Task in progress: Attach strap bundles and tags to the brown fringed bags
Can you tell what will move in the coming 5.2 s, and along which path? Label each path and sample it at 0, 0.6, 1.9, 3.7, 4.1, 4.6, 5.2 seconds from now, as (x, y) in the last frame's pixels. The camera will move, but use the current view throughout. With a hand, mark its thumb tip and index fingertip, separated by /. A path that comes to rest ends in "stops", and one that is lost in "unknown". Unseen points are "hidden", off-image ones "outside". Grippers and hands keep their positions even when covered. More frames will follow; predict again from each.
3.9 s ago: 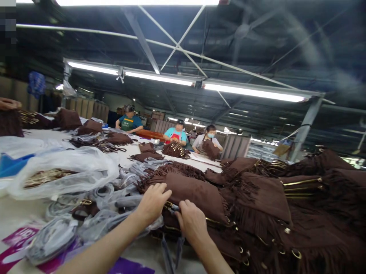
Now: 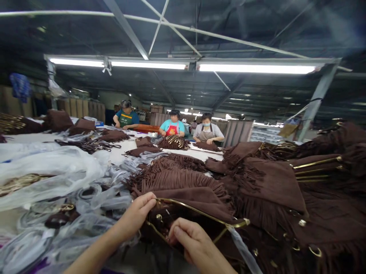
brown fringed bag with gold zipper: (192, 207) (190, 211) (189, 216) (182, 210) (190, 219) (189, 217) (194, 215)
plastic-wrapped strap bundle: (24, 251) (24, 251) (24, 251) (117, 245) (132, 249) (118, 245) (113, 244)
left hand: (159, 199)/(155, 208) (161, 224)/(158, 221) (159, 229)/(161, 235) outside/(114, 253) (141, 223)/(145, 225) (142, 220)/(149, 222) (154, 203)/(156, 212)
right hand: (172, 226)/(173, 245) (165, 222)/(163, 234) (175, 241)/(170, 255) (151, 231)/(152, 237) (154, 230)/(152, 238) (154, 223)/(157, 236) (162, 230)/(162, 230)

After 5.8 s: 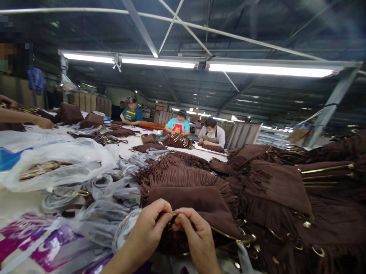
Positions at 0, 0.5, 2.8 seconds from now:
plastic-wrapped strap bundle: (129, 232) (129, 232) outside
left hand: (172, 213)/(171, 223) (171, 215)/(171, 224) (152, 234)/(164, 228)
right hand: (179, 214)/(173, 217) (177, 217)/(170, 224) outside/(195, 270)

